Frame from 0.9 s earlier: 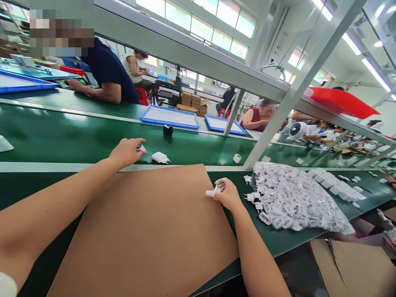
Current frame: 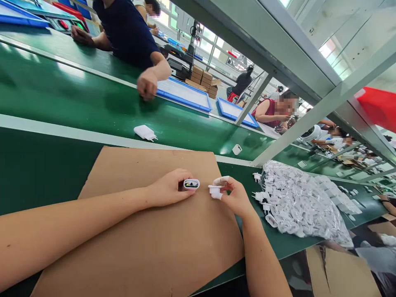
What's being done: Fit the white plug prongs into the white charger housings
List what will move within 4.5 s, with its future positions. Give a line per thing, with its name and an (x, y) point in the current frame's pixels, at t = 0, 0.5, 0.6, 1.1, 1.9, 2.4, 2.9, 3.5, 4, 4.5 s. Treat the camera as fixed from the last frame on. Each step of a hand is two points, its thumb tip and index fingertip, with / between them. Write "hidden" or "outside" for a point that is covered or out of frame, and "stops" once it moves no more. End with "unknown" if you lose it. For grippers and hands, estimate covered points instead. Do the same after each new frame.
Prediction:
white charger housing: (191, 184) (192, 184) (190, 184) (190, 184) (180, 184) (170, 186) (169, 186) (179, 199) (152, 123) (116, 118)
white plug prong cap: (215, 190) (212, 190) (212, 185) (211, 183) (195, 182) (192, 181) (192, 181) (191, 184) (155, 118) (135, 115)
left hand: (196, 193)/(193, 188) (196, 192)/(193, 189) (196, 191)/(193, 188) (196, 192)/(194, 188) (197, 193)/(193, 191) (198, 193)/(190, 192) (198, 194)/(191, 191) (197, 196)/(192, 192) (159, 128)/(150, 123) (160, 133)/(150, 110)
right hand: (212, 195)/(214, 184) (208, 196)/(208, 183) (210, 193)/(208, 180) (225, 184)/(222, 174) (201, 189)/(194, 187) (204, 188)/(198, 189) (207, 189)/(202, 190) (204, 187)/(195, 186) (251, 179)/(254, 174) (247, 177)/(245, 168)

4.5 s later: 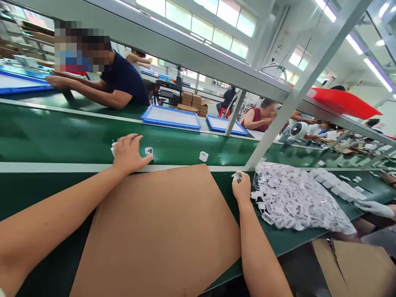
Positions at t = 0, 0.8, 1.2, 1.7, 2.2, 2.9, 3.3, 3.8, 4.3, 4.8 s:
white charger housing: (114, 149) (87, 153) (87, 153) (87, 153) (87, 153) (87, 153) (87, 153) (87, 153) hidden hidden
white charger housing: (149, 153) (184, 204) (180, 200) (178, 200) (179, 201) (189, 175) (165, 152) (143, 154) stops
white charger housing: (204, 157) (204, 157) (204, 157) (204, 157) (204, 157) (204, 157) (204, 157) (127, 150) (186, 204) (186, 203)
white plug prong cap: (127, 144) (83, 147) (83, 147) (83, 147) (83, 147) (83, 147) (83, 147) (83, 147) hidden hidden
white plug prong cap: (238, 176) (205, 188) (188, 193) (187, 200) (187, 200) (189, 171) (164, 147) (142, 148) stops
white plug prong cap: hidden hidden hidden hidden hidden hidden (248, 190) (198, 196) (199, 194) (167, 193)
left hand: (153, 154)/(143, 137) (193, 219)/(198, 195) (195, 212)/(195, 206) (195, 212)/(190, 210) (195, 212)/(190, 211) (193, 180)/(193, 174) (170, 156)/(166, 149) (144, 155)/(139, 151) (196, 215)/(193, 202) (195, 211)/(191, 210)
right hand: (238, 180)/(235, 172) (209, 187)/(208, 182) (200, 195)/(198, 186) (204, 204)/(191, 199) (203, 206)/(192, 202) (227, 187)/(227, 178) (250, 198)/(246, 191) (203, 194)/(201, 191) (203, 195)/(205, 189) (194, 201)/(192, 196)

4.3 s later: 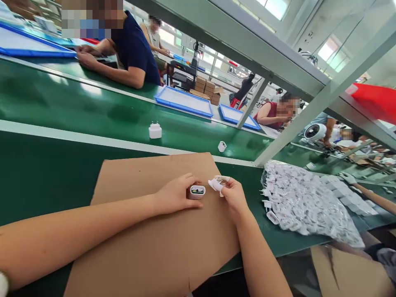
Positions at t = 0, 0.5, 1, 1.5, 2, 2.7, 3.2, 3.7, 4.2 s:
white charger housing: (197, 191) (196, 190) (195, 191) (193, 152) (182, 135) (152, 131) stops
white charger housing: (222, 146) (222, 146) (222, 146) (222, 146) (222, 146) (204, 168) (201, 187) (196, 185) (192, 185)
white plug prong cap: (215, 184) (185, 178) (191, 183) (190, 147) (176, 139) (151, 124) stops
white plug prong cap: hidden hidden hidden hidden (252, 182) (229, 183) (217, 180) (202, 175) (192, 181)
left hand: (203, 203)/(201, 190) (202, 199)/(198, 197) (203, 199)/(196, 198) (195, 156)/(188, 153) (181, 133)/(167, 117) (206, 172)/(206, 164) (203, 195)/(202, 190) (202, 194)/(202, 191) (202, 195)/(200, 194)
right hand: (212, 185)/(214, 178) (203, 189)/(201, 184) (213, 196)/(201, 190) (249, 185)/(256, 177) (244, 187)/(243, 183) (219, 180)/(222, 175) (215, 180)/(214, 174) (210, 183)/(211, 177) (205, 188)/(199, 181)

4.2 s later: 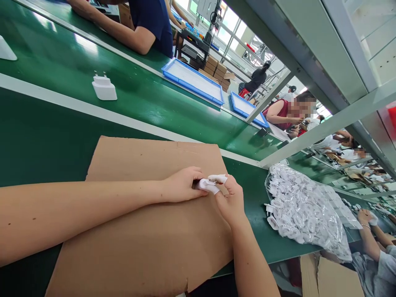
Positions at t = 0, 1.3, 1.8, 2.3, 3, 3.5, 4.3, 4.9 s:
white charger housing: (204, 185) hidden hidden hidden (138, 91) stops
white plug prong cap: hidden hidden hidden hidden (271, 223) (271, 223) (270, 215) (233, 182)

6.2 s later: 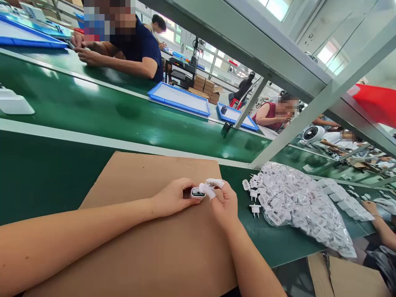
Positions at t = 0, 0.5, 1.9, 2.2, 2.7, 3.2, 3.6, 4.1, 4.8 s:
white charger housing: (197, 193) (178, 185) (28, 78) stops
white plug prong cap: (204, 189) (190, 187) (15, 61) stops
white plug prong cap: hidden hidden (229, 182) (203, 188) (201, 194) (203, 190) stops
left hand: (201, 200)/(197, 194) (202, 199)/(197, 196) (200, 190)/(201, 169) (200, 198)/(204, 187) (199, 204)/(204, 185) (202, 199)/(201, 194) (201, 199)/(200, 197) (200, 200)/(200, 197) (202, 194)/(199, 197)
right hand: (207, 189)/(207, 182) (203, 192)/(193, 188) (226, 183)/(226, 178) (205, 189)/(208, 179) (200, 200)/(202, 188) unknown

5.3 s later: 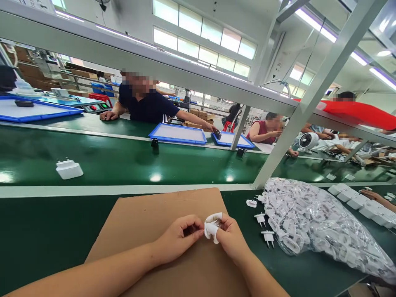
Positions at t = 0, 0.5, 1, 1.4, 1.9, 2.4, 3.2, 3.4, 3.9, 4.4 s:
white charger housing: hidden hidden (255, 178) (255, 178) (255, 178) (255, 178) (255, 178) (244, 178) (258, 218) (188, 241)
white plug prong cap: (209, 229) (206, 227) (207, 229) (206, 227) (213, 223) (212, 226) (212, 226) (213, 226) (230, 209) (204, 227)
left hand: (206, 231)/(204, 235) (204, 224)/(204, 230) (201, 228)/(200, 234) (199, 229)/(200, 233) (202, 220)/(200, 224) (209, 199)/(207, 195) (230, 178)/(224, 173) (231, 178)/(223, 171) (217, 201)/(217, 195) (204, 241)/(203, 234)
right hand: (205, 229)/(206, 223) (202, 232)/(207, 224) (202, 230)/(206, 231) (202, 229)/(206, 227) (212, 225)/(211, 222) (213, 231)/(213, 228) (211, 231)/(210, 225) (210, 231)/(210, 225) (230, 207)/(227, 205) (207, 229)/(202, 223)

